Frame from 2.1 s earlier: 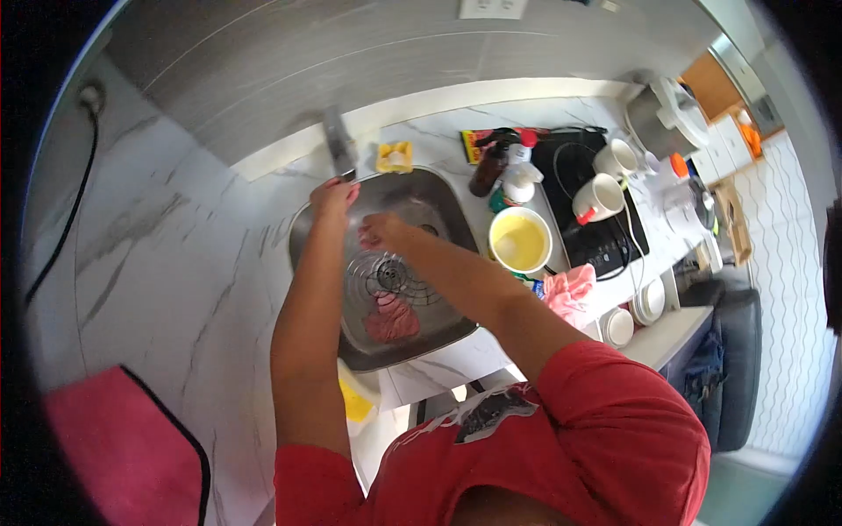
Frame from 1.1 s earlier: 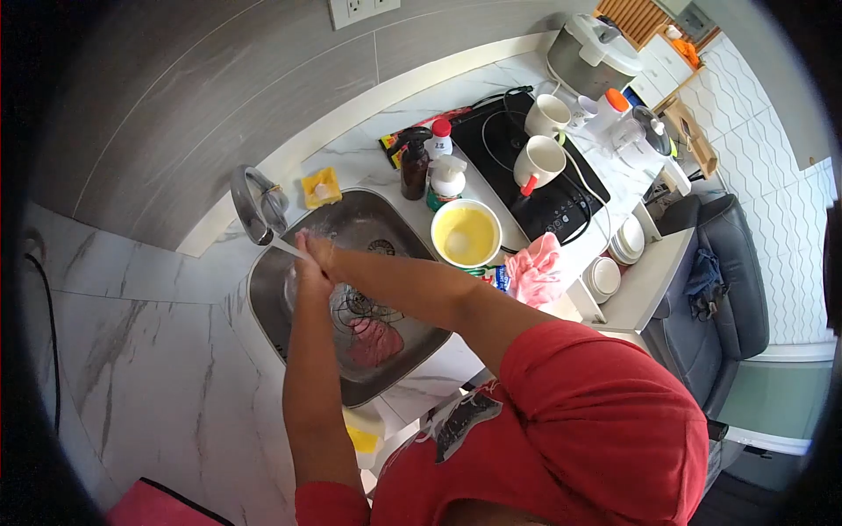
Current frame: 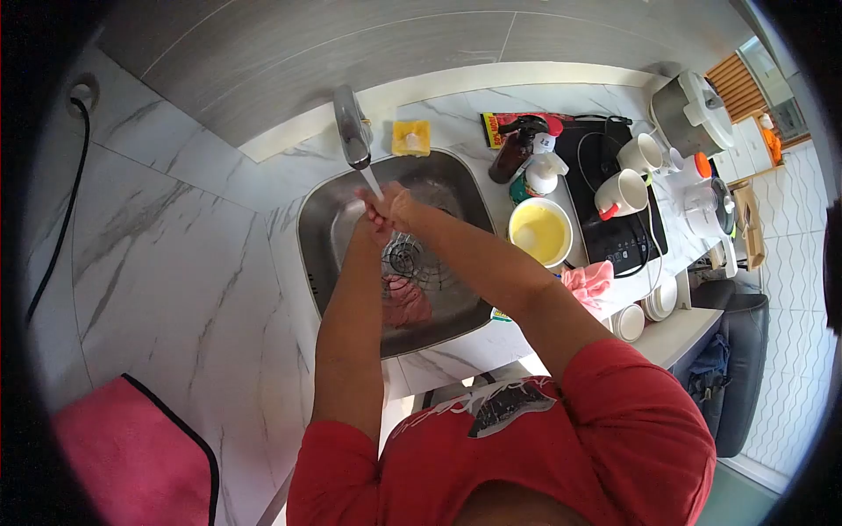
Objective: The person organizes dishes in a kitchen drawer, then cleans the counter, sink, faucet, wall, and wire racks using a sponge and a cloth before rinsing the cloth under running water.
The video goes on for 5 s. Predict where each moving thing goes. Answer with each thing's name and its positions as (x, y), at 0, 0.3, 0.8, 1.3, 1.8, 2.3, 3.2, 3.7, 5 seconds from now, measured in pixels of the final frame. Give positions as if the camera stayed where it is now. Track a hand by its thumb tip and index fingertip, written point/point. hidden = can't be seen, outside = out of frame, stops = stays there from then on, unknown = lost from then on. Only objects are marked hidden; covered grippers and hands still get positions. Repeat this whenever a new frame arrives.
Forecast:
wet pink cloth: (405, 301) (405, 301) (405, 301) (405, 301) (405, 301) (405, 301) (405, 301) (415, 304) (443, 292)
light pink cloth: (588, 285) (588, 285) (588, 285) (588, 285) (588, 285) (584, 290) (625, 297) (592, 295) (591, 283)
left hand: (372, 203)/(378, 203) (376, 197)/(377, 191) (359, 177)/(362, 172) (368, 159)/(364, 163) (401, 259)/(376, 230) (440, 280)/(408, 241) (606, 330)/(597, 294) (448, 318)/(432, 321) (433, 354)/(425, 321)
right hand: (357, 202)/(370, 209) (360, 199)/(365, 199) (360, 187)/(366, 189) (407, 303)/(411, 297) (433, 323)/(422, 305) (580, 303)/(582, 296) (666, 305)/(647, 295) (610, 323)/(613, 309) (459, 288)/(413, 298)

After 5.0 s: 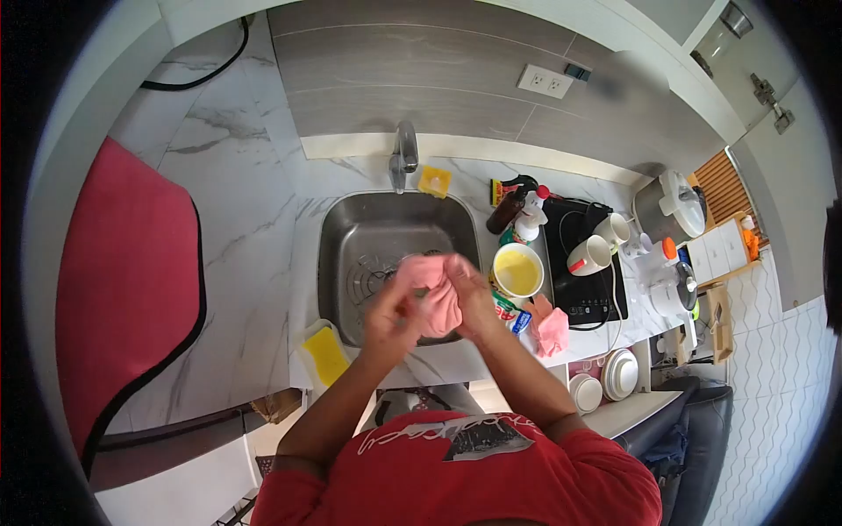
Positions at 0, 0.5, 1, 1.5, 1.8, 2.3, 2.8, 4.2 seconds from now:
wet pink cloth: (432, 292) (396, 245) (408, 257) (428, 279) (417, 286) (414, 278) (410, 269) (449, 31)
left hand: (423, 306)/(425, 275) (374, 242)/(357, 215) (383, 239)/(394, 229) (425, 251)/(434, 233) (417, 254)/(426, 237) (397, 260)/(398, 247) (393, 246)/(392, 230) (364, 203)/(364, 174)
right hand: (456, 257)/(420, 260) (410, 231)/(401, 218) (424, 235)/(412, 238) (411, 285)/(403, 285) (399, 292)/(400, 290) (398, 309)/(394, 307) (418, 256)/(418, 244) (410, 33)/outside

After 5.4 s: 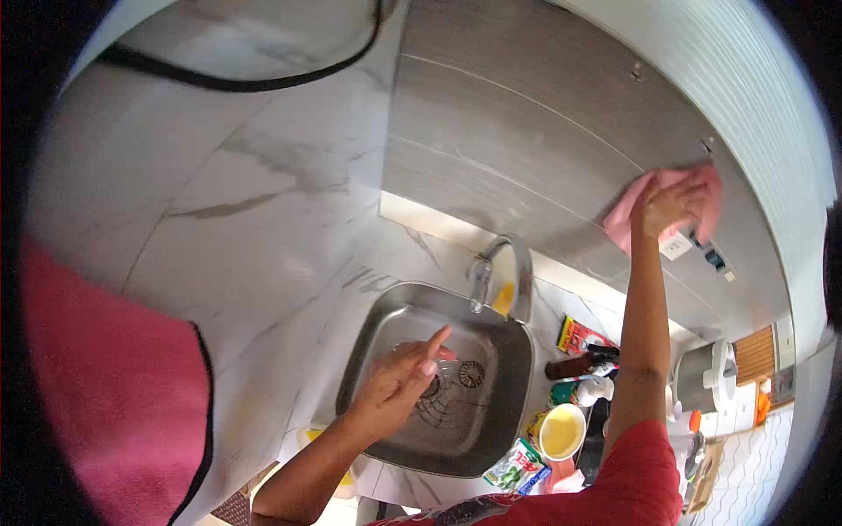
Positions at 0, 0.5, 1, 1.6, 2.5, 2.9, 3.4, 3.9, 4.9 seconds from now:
wet pink cloth: (662, 205) (431, 122) (600, 235) (433, 182) (620, 285) (658, 299) (531, 397) (558, 282) (398, 374)
small yellow square sponge: (504, 299) (504, 299) (504, 299) (504, 299) (504, 299) (504, 299) (504, 299) (508, 300) (430, 432)
left hand: (431, 363)/(447, 331) (425, 368)/(436, 334) (428, 380)/(436, 349) (393, 384)/(401, 353) (473, 369)/(471, 346) (534, 397)/(533, 365) (547, 378)/(554, 364) (505, 298)/(470, 302) (381, 462)/(349, 418)
right hand: (644, 151)/(668, 142) (417, 135)/(415, 112) (596, 254)/(584, 244) (437, 202)/(409, 190) (620, 299)/(609, 294) (662, 300)/(657, 292) (533, 384)/(537, 352) (563, 284)/(581, 277) (410, 376)/(407, 349)

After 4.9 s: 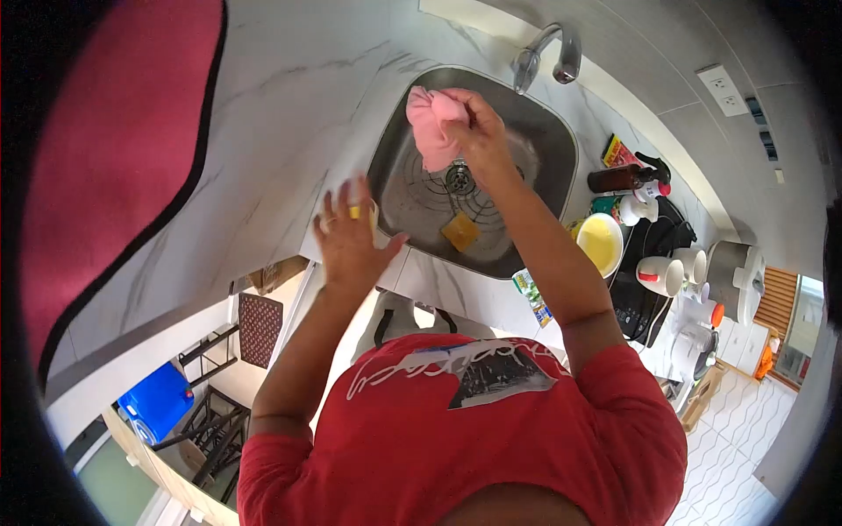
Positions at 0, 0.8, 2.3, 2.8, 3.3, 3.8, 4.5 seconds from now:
wet pink cloth: (433, 126) (340, 183) (491, 52) (504, 114) (499, 115) (484, 133) (495, 138)
white plastic tub with yellow sponge: (360, 214) (318, 233) (346, 198) (354, 187) stops
left hand: (405, 235)/(375, 175) (332, 264)/(257, 195) (357, 227)/(322, 166) (488, 129)/(471, 102) (492, 112)/(492, 122) (482, 108)/(488, 114) (493, 108)/(502, 117)
right hand: (446, 128)/(444, 99) (329, 220)/(317, 200) (477, 54)/(487, 39) (516, 95)/(520, 89) (513, 103)/(507, 104) (501, 126)/(491, 129) (510, 128)/(497, 127)

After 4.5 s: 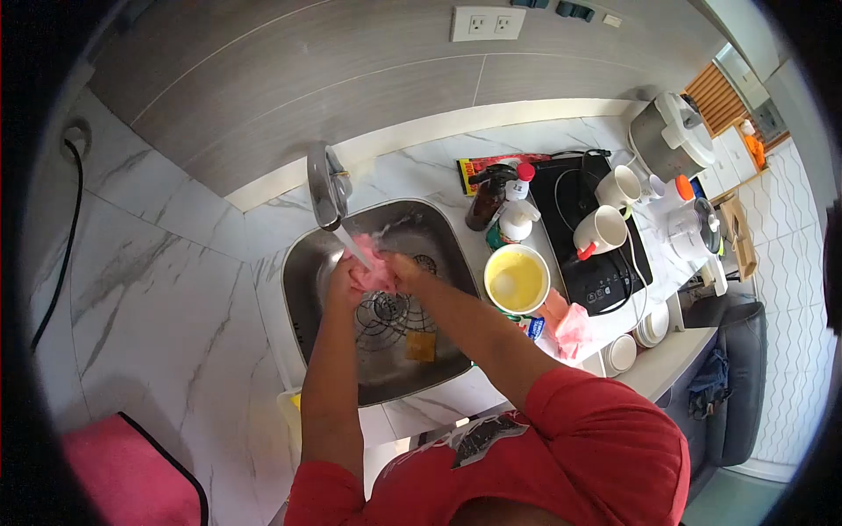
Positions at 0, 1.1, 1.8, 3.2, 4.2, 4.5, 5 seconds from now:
wet pink cloth: (371, 267) (356, 280) (367, 272) (380, 279) (373, 327) (370, 333) (346, 323)
left hand: (347, 248)/(362, 245) (349, 266)/(360, 263) (351, 267)/(357, 263) (355, 256)/(377, 255) (359, 289)/(361, 267) (358, 289)/(360, 272) (342, 289)/(341, 283)
right hand: (374, 248)/(365, 256) (342, 283)/(349, 282) (356, 275)/(365, 276) (369, 257)/(376, 251) (356, 322)/(354, 330) (359, 339)/(358, 337) (360, 340)/(357, 326)

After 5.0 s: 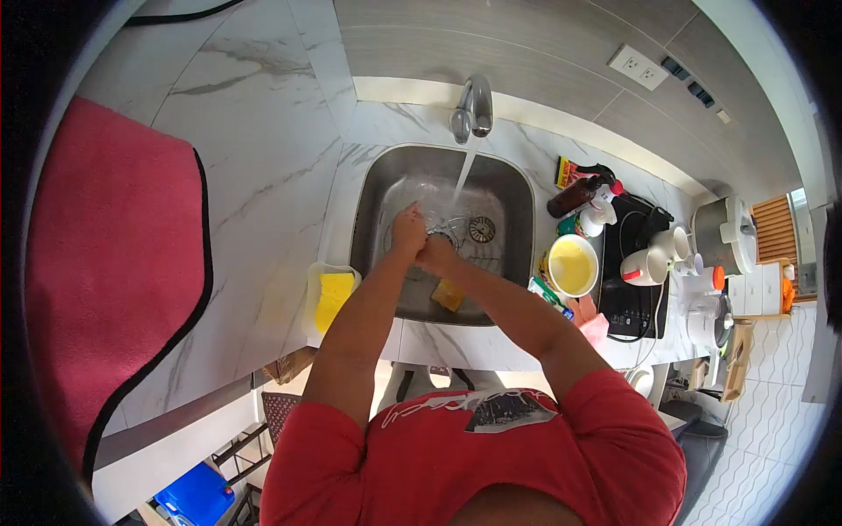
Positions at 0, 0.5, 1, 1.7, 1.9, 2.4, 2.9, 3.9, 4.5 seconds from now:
wet pink cloth: (416, 229) (402, 207) (374, 85) (377, 97) (375, 108) (408, 114) (377, 112) (432, 238) (453, 148)
left hand: (419, 205)/(418, 201) (400, 175)/(386, 165) (360, 190)/(334, 160) (355, 198)/(341, 165) (361, 191)/(347, 163) (359, 200)/(345, 167) (351, 206)/(337, 174) (386, 193)/(377, 158) (434, 139)/(429, 128)
right hand: (409, 257)/(412, 244) (405, 185)/(402, 187) (352, 107)/(353, 76) (361, 109)/(364, 96) (355, 119)/(355, 107) (379, 118)/(391, 104) (353, 128)/(361, 110) (434, 228)/(439, 215) (454, 137)/(455, 127)

